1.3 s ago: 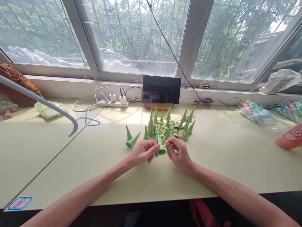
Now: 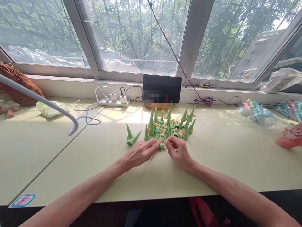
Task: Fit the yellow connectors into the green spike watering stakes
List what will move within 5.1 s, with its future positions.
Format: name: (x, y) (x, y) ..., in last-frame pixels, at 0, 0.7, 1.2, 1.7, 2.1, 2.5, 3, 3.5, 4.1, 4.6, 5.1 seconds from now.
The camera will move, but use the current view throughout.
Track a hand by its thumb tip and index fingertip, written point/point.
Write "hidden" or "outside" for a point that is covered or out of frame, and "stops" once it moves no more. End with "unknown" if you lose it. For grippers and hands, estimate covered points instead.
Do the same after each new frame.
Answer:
left hand: (157, 148)/(163, 144) (161, 148)/(161, 149) (163, 147)/(154, 156) (163, 147)/(152, 155) (162, 149)/(153, 155) (160, 151)/(161, 150) (163, 148)/(154, 156) (163, 146)/(154, 155) (162, 149)/(154, 156) (161, 152)/(163, 151) (164, 147)/(155, 157)

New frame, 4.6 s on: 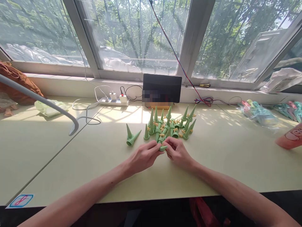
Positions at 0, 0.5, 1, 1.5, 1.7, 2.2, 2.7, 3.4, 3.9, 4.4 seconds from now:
green spike watering stake: (163, 148) (161, 147) (160, 148) (160, 147) (162, 146) (161, 146) (160, 146) (160, 143) stops
left hand: (161, 151)/(163, 151) (165, 147)/(155, 157) (163, 145)/(156, 155) (163, 147)/(155, 156) (161, 149)/(158, 154) (164, 147)/(153, 155) (163, 145)/(159, 153) (163, 144)/(162, 148) stops
right hand: (163, 143)/(167, 150) (164, 143)/(167, 150) (164, 145)/(166, 151) (163, 144)/(167, 150) (163, 142)/(167, 149) (164, 143)/(166, 150) (164, 143)/(166, 148) (160, 149)/(165, 151) stops

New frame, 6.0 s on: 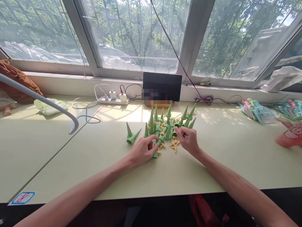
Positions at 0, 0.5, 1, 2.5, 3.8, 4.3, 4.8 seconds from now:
small yellow connector: hidden hidden hidden hidden (175, 129) (165, 143) (164, 142)
left hand: (159, 144)/(159, 143) (154, 136)/(148, 144) (153, 137)/(149, 143) (161, 148)/(159, 149) (159, 147)/(158, 148) (158, 144)/(158, 144) (157, 142)/(157, 142)
right hand: (176, 128)/(187, 138) (177, 127)/(182, 133) (172, 134)/(177, 139) (171, 138)/(173, 140) (174, 131)/(175, 131) (166, 144)/(166, 144) (166, 143)/(167, 144)

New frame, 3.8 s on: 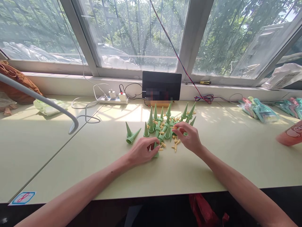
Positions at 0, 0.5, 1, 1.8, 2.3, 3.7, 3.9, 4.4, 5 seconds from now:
small yellow connector: (175, 128) (165, 142) (164, 142) (162, 144) stops
left hand: (159, 146)/(158, 148) (158, 143)/(158, 143) (156, 141)/(157, 142) (157, 142)/(158, 141) stops
right hand: (173, 130)/(174, 130) (165, 143)/(166, 143) (166, 142)/(166, 143) (163, 145)/(162, 144) (162, 146)/(162, 145) (162, 146)/(161, 142) stops

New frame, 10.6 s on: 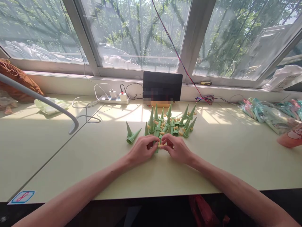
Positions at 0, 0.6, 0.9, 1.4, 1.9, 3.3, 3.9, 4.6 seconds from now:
green spike watering stake: (129, 131) (129, 131) (129, 131) (129, 131) (129, 131) (129, 131) (132, 128) (135, 126)
left hand: (157, 143)/(160, 144) (157, 143)/(160, 145) (157, 144)/(161, 145) (157, 143)/(160, 144) (155, 140)/(159, 138) (127, 116)/(126, 124) (136, 121)/(133, 127) (141, 125)/(138, 132)
right hand: (161, 146)/(162, 144) (162, 146)/(164, 145) (161, 146)/(165, 145) (161, 145)/(164, 145) (161, 145)/(162, 144) (163, 143)/(174, 148) (171, 134)/(176, 142) (175, 130)/(182, 140)

